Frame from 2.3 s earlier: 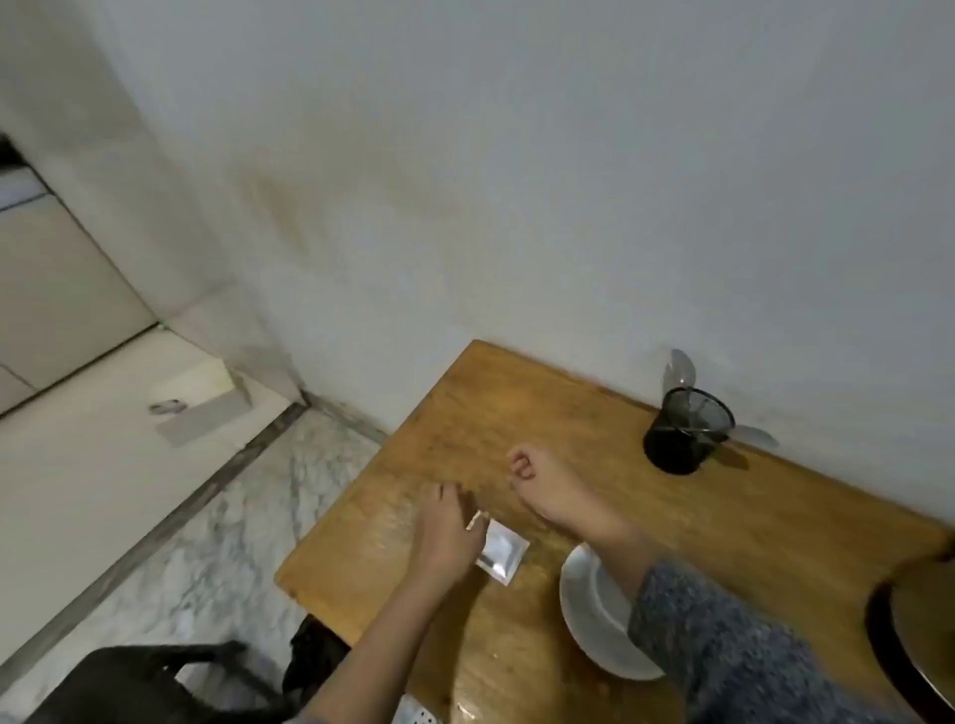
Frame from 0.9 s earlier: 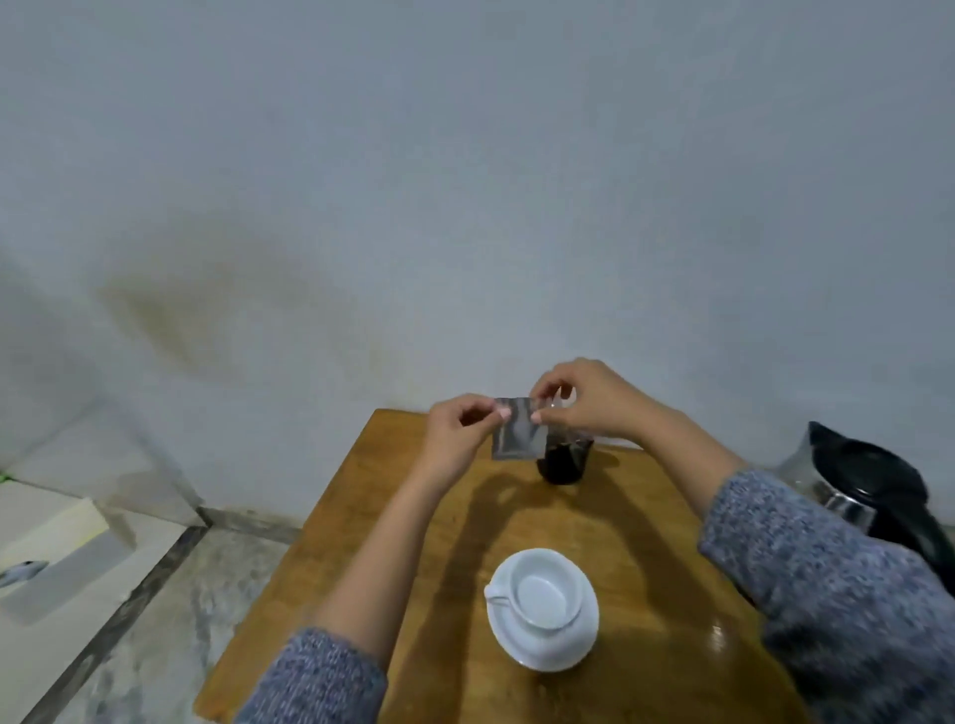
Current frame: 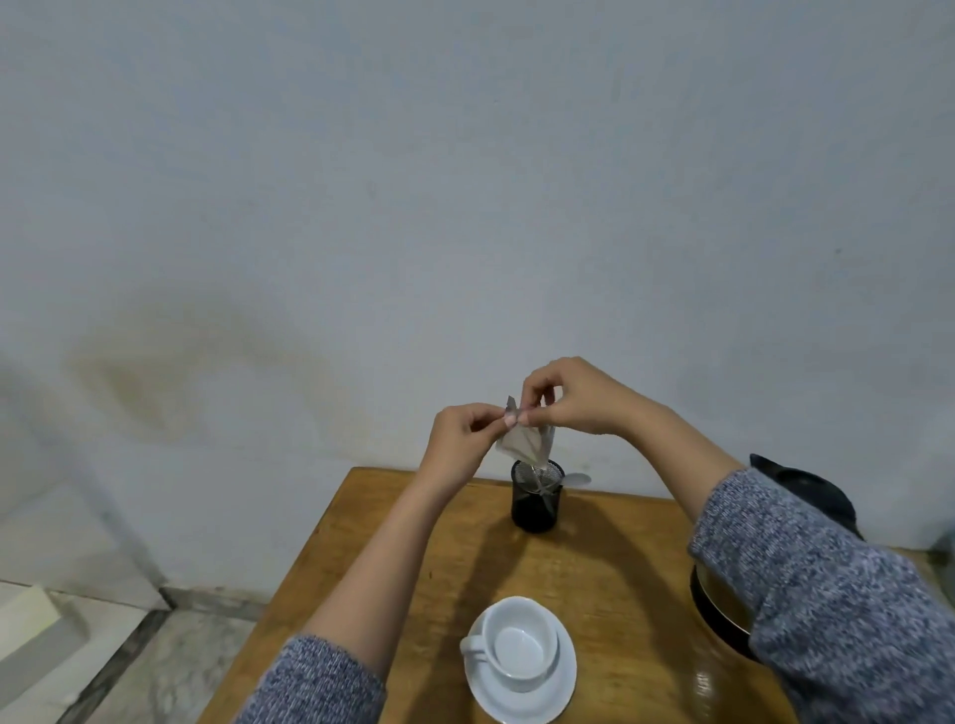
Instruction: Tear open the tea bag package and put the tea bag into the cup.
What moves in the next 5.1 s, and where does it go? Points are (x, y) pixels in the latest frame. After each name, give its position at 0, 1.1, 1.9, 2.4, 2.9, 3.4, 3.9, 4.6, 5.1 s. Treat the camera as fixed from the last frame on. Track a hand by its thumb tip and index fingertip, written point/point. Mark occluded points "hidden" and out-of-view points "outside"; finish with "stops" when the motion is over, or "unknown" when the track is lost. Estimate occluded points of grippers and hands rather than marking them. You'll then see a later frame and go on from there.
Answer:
silver foil tea packet: (527, 437) (528, 451) (517, 437) (496, 431) (416, 454) (302, 496) (286, 541) (431, 522) (535, 568)
narrow silver foil strip: hidden hidden hidden hidden (441, 474) (318, 515) (357, 662) (367, 667) (367, 667)
left hand: (511, 417)/(517, 421) (518, 415)/(526, 424) (507, 404)/(517, 406) (486, 395)/(496, 396) (403, 421)/(418, 443) (285, 470)/(301, 483) (272, 514)/(284, 523) (418, 499)/(424, 495) (518, 566)/(523, 545)
right hand: (515, 421)/(528, 423) (525, 412)/(525, 411) (518, 394)/(515, 403) (502, 410)/(496, 417) (437, 460)/(436, 467) (316, 503)/(314, 513) (373, 642)/(366, 642) (421, 554)/(429, 548) (549, 581)/(541, 570)

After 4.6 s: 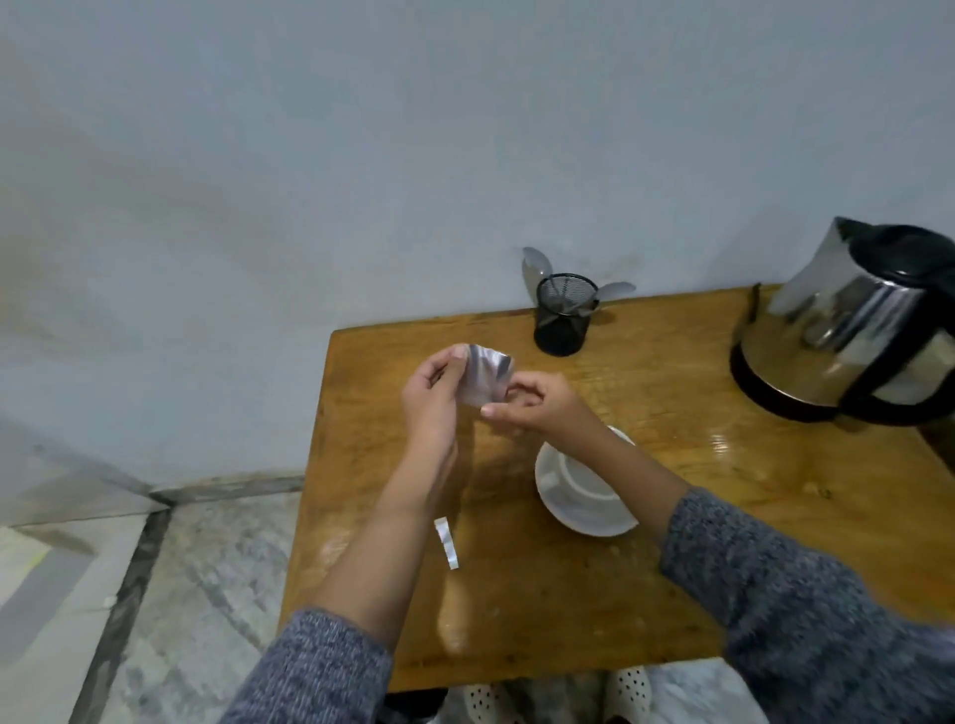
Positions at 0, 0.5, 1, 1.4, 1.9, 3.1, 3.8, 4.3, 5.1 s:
silver foil tea packet: (486, 376) (629, 399) (639, 442) (620, 448) (614, 448) (614, 446) (618, 451) (627, 452) (625, 446)
left hand: (462, 353)/(464, 346) (601, 400)/(601, 376) (604, 419)/(614, 422) (593, 445)/(595, 444) (581, 444)/(581, 439) (588, 435)/(595, 431) (587, 433)/(596, 430) (591, 436)/(602, 431) (594, 436)/(590, 437)
right hand: (486, 414)/(491, 404) (636, 406)/(626, 398) (644, 420)/(632, 421) (618, 429)/(601, 425) (613, 443)/(629, 444) (604, 452)/(617, 438) (614, 452)/(618, 446) (618, 451)/(639, 456) (617, 444)/(617, 437)

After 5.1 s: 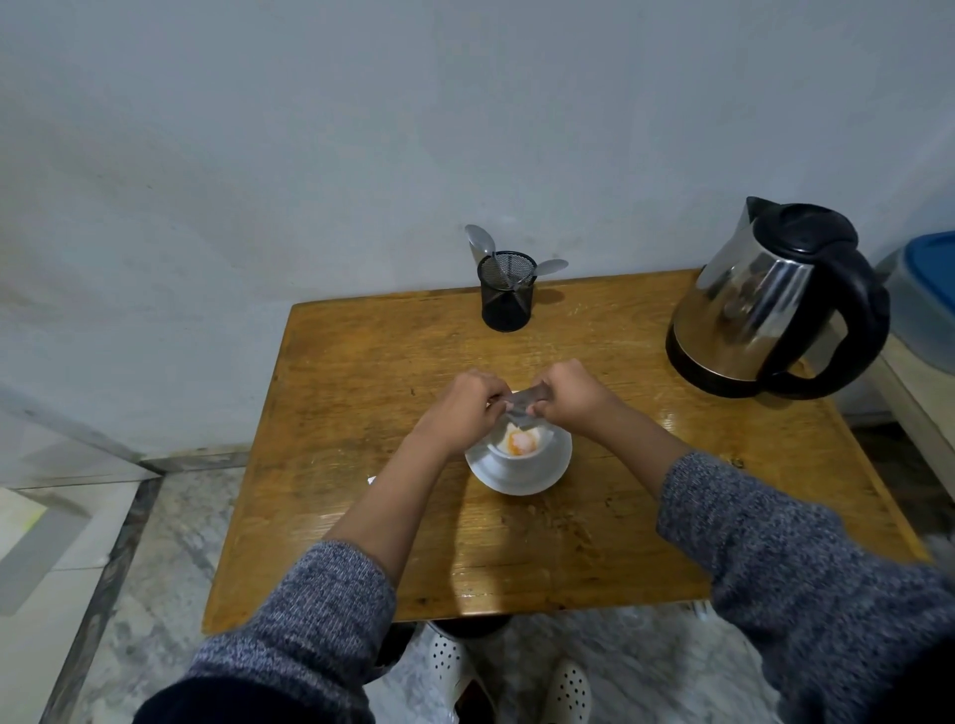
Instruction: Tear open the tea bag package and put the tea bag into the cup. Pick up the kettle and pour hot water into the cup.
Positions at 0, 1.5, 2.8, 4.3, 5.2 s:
silver foil tea packet: (524, 406) (391, 486) (393, 503) stops
steel electric kettle with black handle: (770, 302) (770, 302) (774, 304) (721, 277) (639, 405)
left hand: (506, 400)/(505, 402) (370, 504)/(373, 492) (478, 435)/(492, 434) stops
right hand: (529, 408)/(533, 402) (413, 491)/(406, 473) (854, 266)/(859, 246) (888, 182)/(845, 236) (621, 305)/(646, 336)

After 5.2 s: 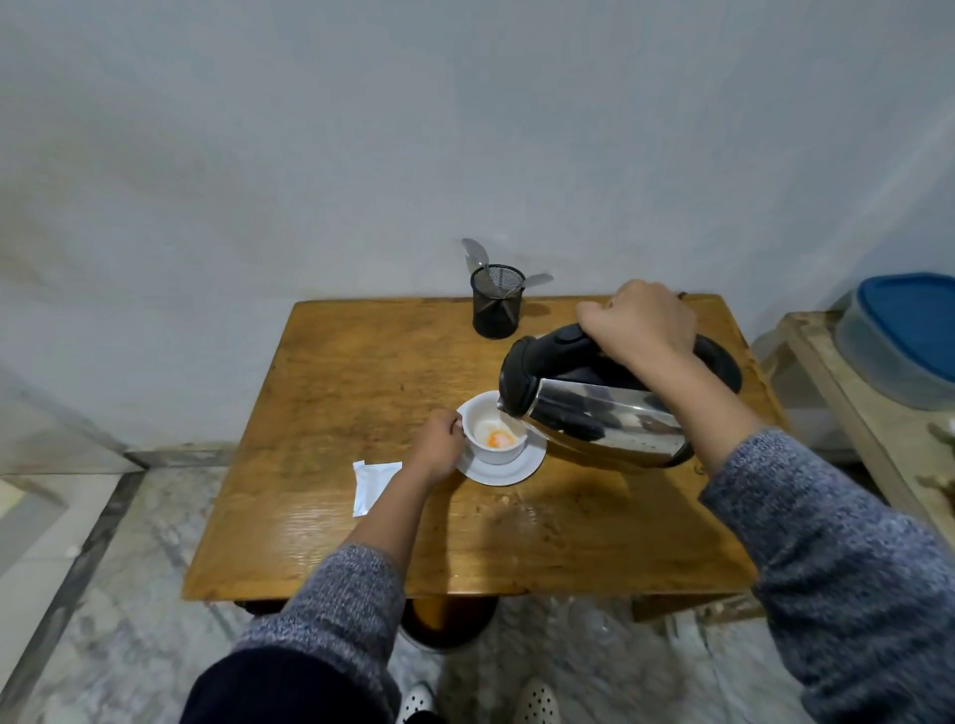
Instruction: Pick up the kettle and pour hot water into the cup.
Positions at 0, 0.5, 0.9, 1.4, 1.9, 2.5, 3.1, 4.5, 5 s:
steel electric kettle with black handle: (604, 400) (614, 389) (617, 397) stops
right hand: (590, 306)/(609, 333) (598, 299)/(619, 327) (604, 304)/(625, 330) stops

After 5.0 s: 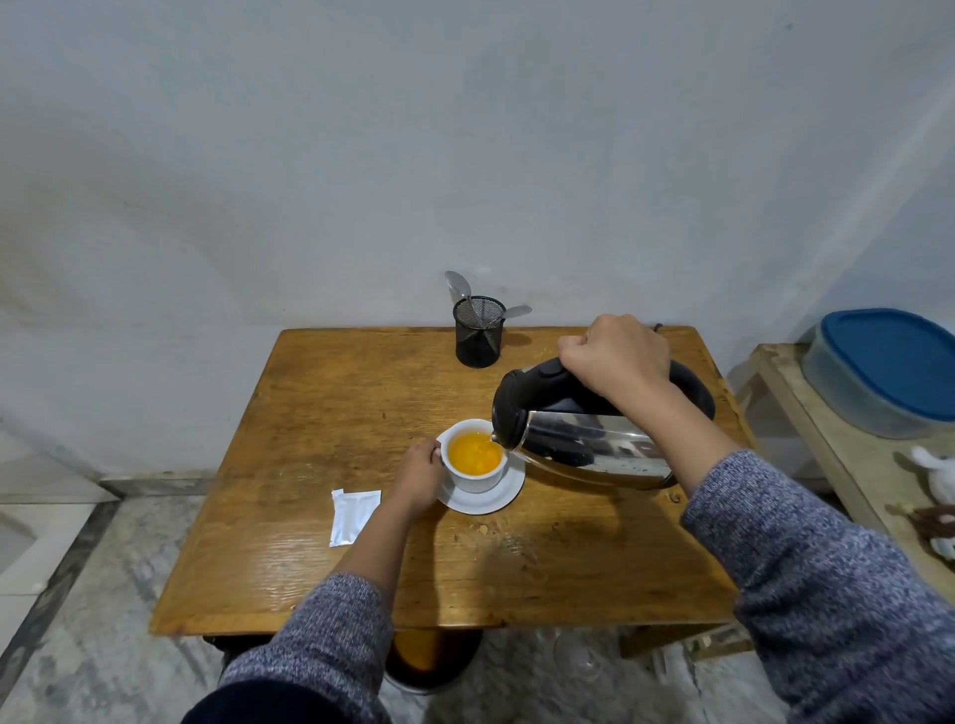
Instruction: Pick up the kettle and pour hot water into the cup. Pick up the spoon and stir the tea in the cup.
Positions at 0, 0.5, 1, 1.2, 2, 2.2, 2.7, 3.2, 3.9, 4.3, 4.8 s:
steel electric kettle with black handle: (592, 427) (591, 427) (587, 431) (588, 431) (647, 368) (678, 346) (700, 355) (690, 355) (690, 356) (685, 340) (685, 340)
right hand: (574, 337)/(594, 363) (573, 336)/(592, 363) (574, 338)/(593, 365) (571, 339)/(592, 366) (761, 335)/(744, 350) (797, 336)/(774, 344) (808, 356)/(777, 363) (795, 360)/(768, 364) (789, 353)/(769, 347) (688, 319)/(689, 291) (496, 309)/(483, 307)

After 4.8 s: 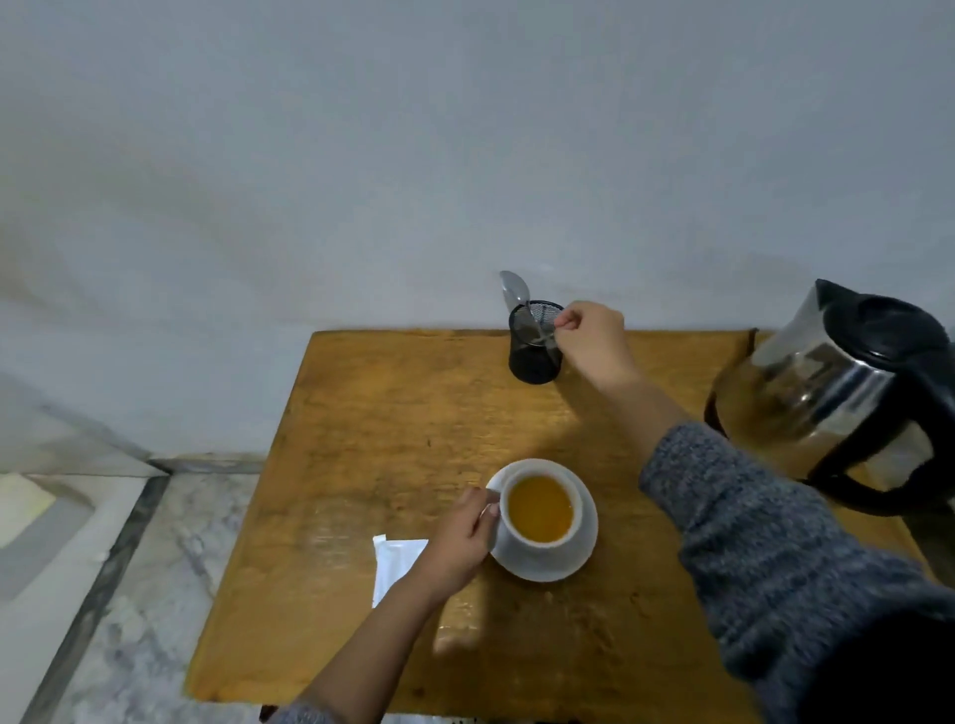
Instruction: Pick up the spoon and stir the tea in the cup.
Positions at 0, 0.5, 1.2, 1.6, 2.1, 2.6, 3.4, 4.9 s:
metal spoon: (525, 306) (524, 305) (513, 253) (574, 460) (547, 491) (545, 510) (548, 505) (541, 503)
right hand: (570, 331)/(552, 327) (539, 323)/(541, 319) (524, 266)/(523, 277) (603, 444)/(607, 459) (549, 473)/(549, 466) (542, 499)/(539, 498) (545, 486)/(537, 481) (535, 483)/(535, 488)

